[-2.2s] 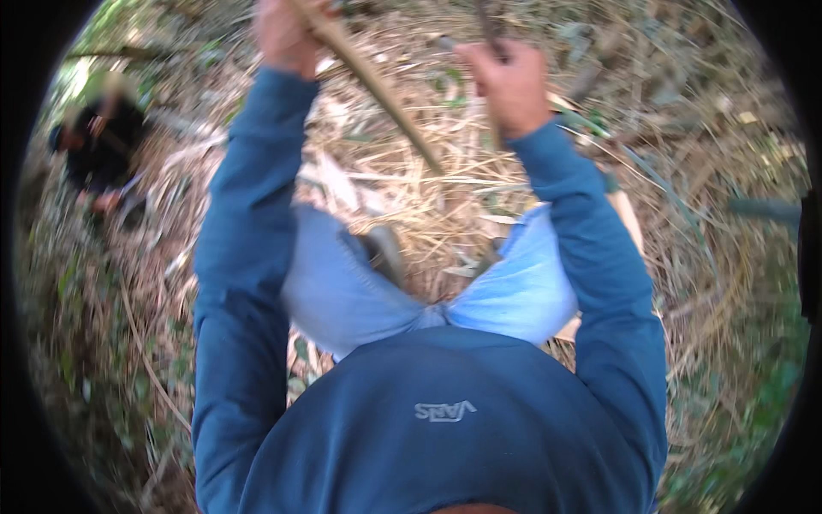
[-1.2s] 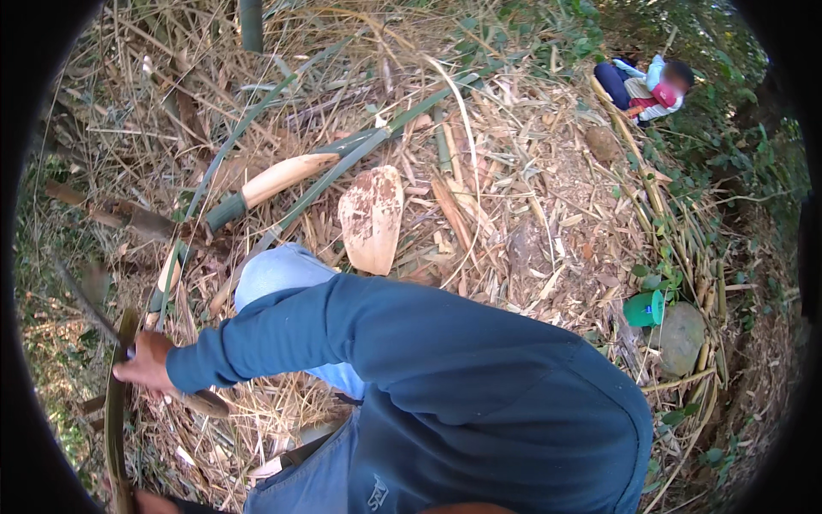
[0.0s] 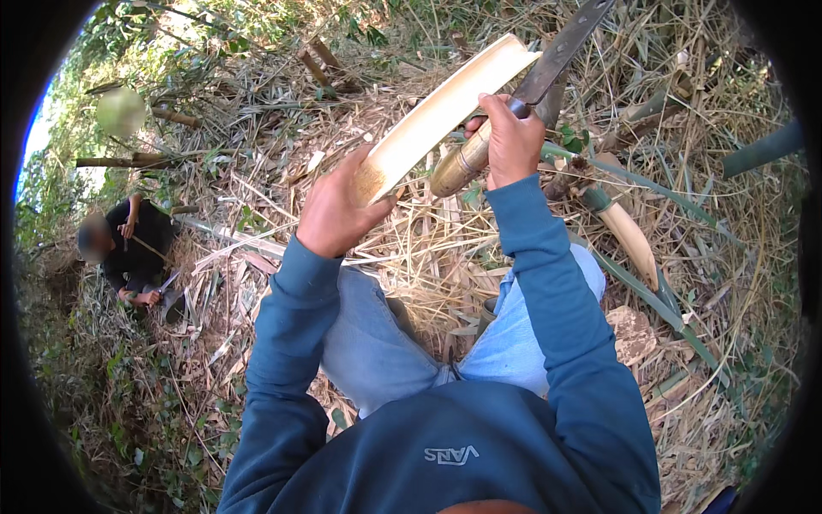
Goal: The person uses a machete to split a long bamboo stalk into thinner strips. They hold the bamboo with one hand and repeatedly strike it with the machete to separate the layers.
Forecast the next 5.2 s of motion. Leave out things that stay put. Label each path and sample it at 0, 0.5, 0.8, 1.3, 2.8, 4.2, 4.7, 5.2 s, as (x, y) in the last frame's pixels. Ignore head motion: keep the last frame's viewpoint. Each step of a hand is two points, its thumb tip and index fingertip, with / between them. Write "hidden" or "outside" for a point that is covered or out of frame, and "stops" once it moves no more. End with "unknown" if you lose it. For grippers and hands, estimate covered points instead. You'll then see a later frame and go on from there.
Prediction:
machete with wooden handle: (533, 87) (370, 199) (355, 190) (364, 213) (383, 152) (409, 104) (404, 95) (392, 98)
split bamboo piece: (370, 177) (308, 218) (286, 242) (288, 252) (296, 248) (310, 248) (313, 246) (304, 252)
left hand: (393, 203)/(368, 152) (328, 224)/(319, 211) (303, 243)/(292, 230) (303, 254)/(284, 234) (316, 250)/(280, 232) (341, 252)/(288, 230) (345, 252)/(292, 227) (328, 248)/(283, 228)
right hand: (483, 92)/(488, 100) (413, 217)/(428, 206) (400, 206)/(413, 195) (402, 213)/(417, 199) (421, 186)/(440, 178) (416, 165)/(432, 176) (380, 146)/(396, 157) (374, 148)/(391, 159)

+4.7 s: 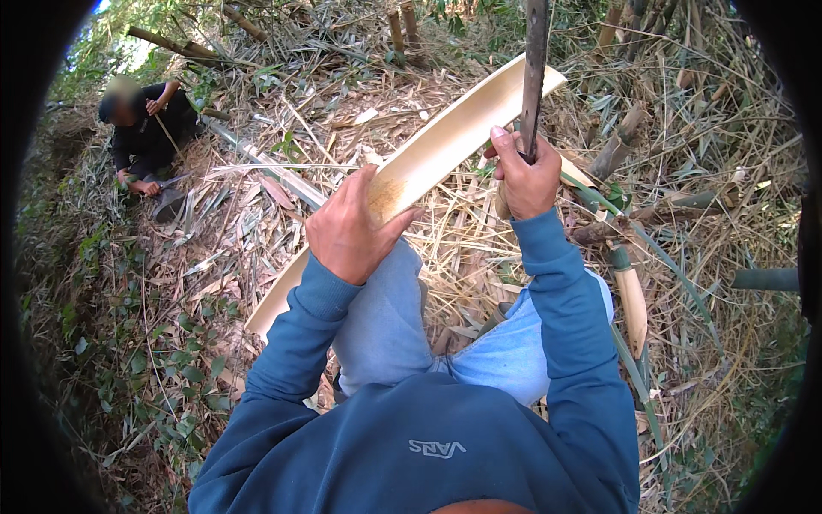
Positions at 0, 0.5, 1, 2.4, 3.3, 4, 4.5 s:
machete with wooden handle: (532, 96) (516, 93) (515, 100) (451, 114) (409, 189) (430, 155) (494, 103)
split bamboo piece: (385, 195) (375, 197) (375, 194) (347, 183) (356, 195) (361, 187) (361, 190)
left hand: (415, 213)/(371, 167) (402, 203)/(363, 164) (392, 196)/(362, 166) (346, 180)/(339, 165) (340, 191)/(335, 195) (350, 181)/(343, 167) (351, 187)/(341, 174)
right hand: (492, 130)/(496, 146) (482, 129)/(488, 146) (481, 130)/(485, 146) (470, 170)/(483, 169) (452, 214)/(465, 202) (469, 183)/(484, 176) (509, 138)/(526, 148)

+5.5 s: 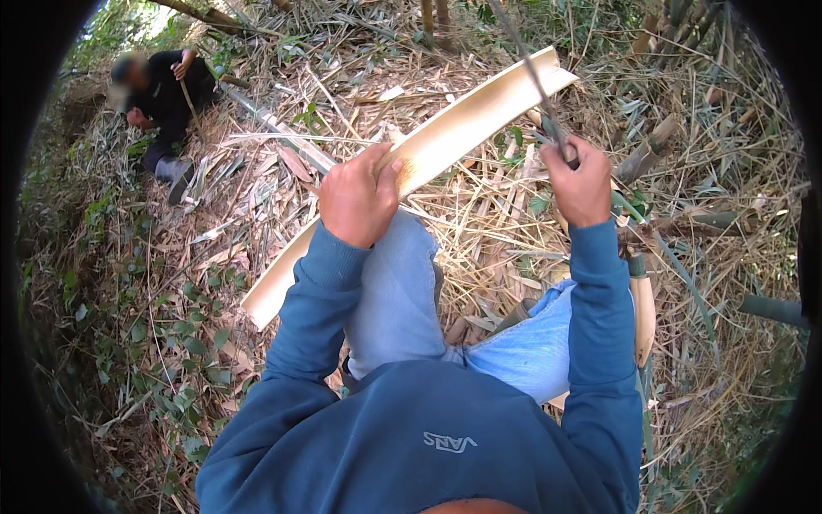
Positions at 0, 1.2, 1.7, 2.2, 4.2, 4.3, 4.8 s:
machete with wooden handle: (546, 105) (469, 165) (502, 134) (523, 114) (604, 113) (601, 110) (581, 80)
split bamboo piece: (401, 170) (402, 165) (402, 167) (400, 166) (415, 197) (410, 196) (385, 198)
left hand: (395, 162)/(386, 145) (390, 156)/(382, 145) (394, 158)/(383, 146) (392, 156)/(380, 145) (396, 237)/(384, 180) (384, 245)/(373, 187) (345, 252)/(338, 241)
right hand: (544, 148)/(552, 157) (509, 201)/(521, 195) (527, 167)/(543, 177) (544, 154)/(553, 166) (575, 105)/(564, 103) (573, 103)/(564, 102) (545, 113)/(541, 124)

